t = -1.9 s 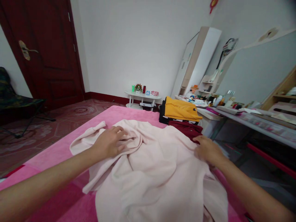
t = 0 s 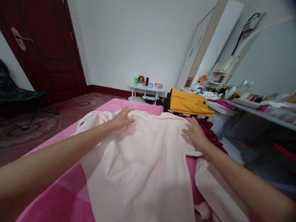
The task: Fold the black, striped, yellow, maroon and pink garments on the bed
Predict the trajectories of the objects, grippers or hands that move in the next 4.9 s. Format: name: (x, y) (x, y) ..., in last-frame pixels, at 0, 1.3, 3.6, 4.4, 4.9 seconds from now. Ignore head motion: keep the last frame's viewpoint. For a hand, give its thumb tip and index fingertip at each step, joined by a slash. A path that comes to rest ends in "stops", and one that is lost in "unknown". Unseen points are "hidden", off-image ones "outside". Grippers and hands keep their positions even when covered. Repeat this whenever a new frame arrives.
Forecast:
pale pink sweatshirt: (148, 157) (148, 159) (152, 182) (157, 157) (157, 154)
left hand: (134, 121)/(134, 110) (84, 184)/(101, 165) (113, 174)/(94, 175) (152, 137)/(149, 129) unknown
right hand: (184, 128)/(186, 118) (226, 144)/(220, 144) (238, 207)/(225, 202) (200, 128)/(202, 125) (172, 131)/(166, 129)

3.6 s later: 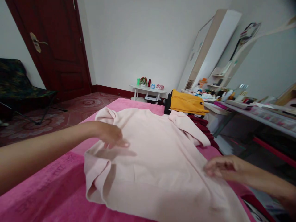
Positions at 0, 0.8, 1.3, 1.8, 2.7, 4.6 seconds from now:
pale pink sweatshirt: (155, 154) (158, 147) (158, 144) (156, 142) (153, 150) (153, 152)
left hand: (129, 147)/(115, 148) (155, 130)/(151, 124) unknown
right hand: (213, 171)/(207, 171) (195, 124)/(197, 121) (171, 125)/(166, 124) unknown

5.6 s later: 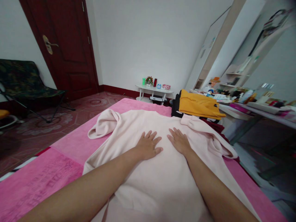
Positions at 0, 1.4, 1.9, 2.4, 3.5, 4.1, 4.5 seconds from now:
pale pink sweatshirt: (163, 160) (165, 166) (165, 164) (173, 159) (166, 157) (166, 162) (166, 163)
left hand: (163, 150)/(161, 139) (147, 150)/(158, 143) (161, 140)/(158, 134) (160, 145)/(166, 134) (161, 145)/(162, 138) stops

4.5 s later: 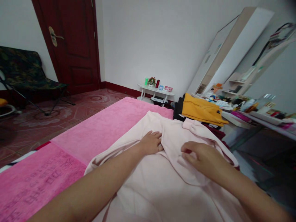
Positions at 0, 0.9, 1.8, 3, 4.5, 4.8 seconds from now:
pale pink sweatshirt: (167, 166) (162, 169) (163, 172) (175, 166) (167, 151) (166, 149)
left hand: (164, 148)/(165, 141) (162, 145)/(164, 138) (68, 217)/outside (143, 175)/(139, 176) (143, 131)/(146, 129) (144, 132)/(147, 131)
right hand: (186, 154)/(185, 155) (159, 143)/(155, 139) (159, 145)/(156, 146) (182, 123)/(184, 125) (165, 119)/(165, 121) (162, 113)/(160, 111)

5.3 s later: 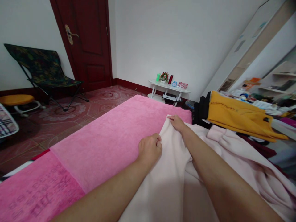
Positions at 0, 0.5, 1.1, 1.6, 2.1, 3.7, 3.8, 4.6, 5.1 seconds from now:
pale pink sweatshirt: (185, 171) (192, 204) outside outside outside outside outside (202, 199) (196, 180)
left hand: (157, 142)/(160, 140) (157, 144)/(159, 142) (151, 181)/(157, 169) unknown
right hand: (171, 120)/(167, 117) (182, 152)/(174, 144) (179, 176)/(172, 162) outside unknown

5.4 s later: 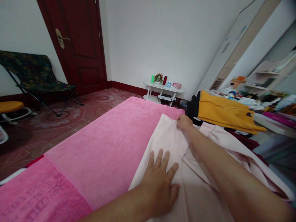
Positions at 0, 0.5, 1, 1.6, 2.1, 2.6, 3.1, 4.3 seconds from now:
pale pink sweatshirt: (187, 173) (182, 166) (191, 182) (201, 196) (198, 193) (201, 199) (204, 201) (204, 195)
right hand: (178, 122)/(177, 121) (165, 117)/(164, 116) (167, 136)/(165, 130) (234, 165)/(239, 169) (248, 159)/(251, 154) (281, 166)/(273, 153) outside (263, 130)/(265, 130)

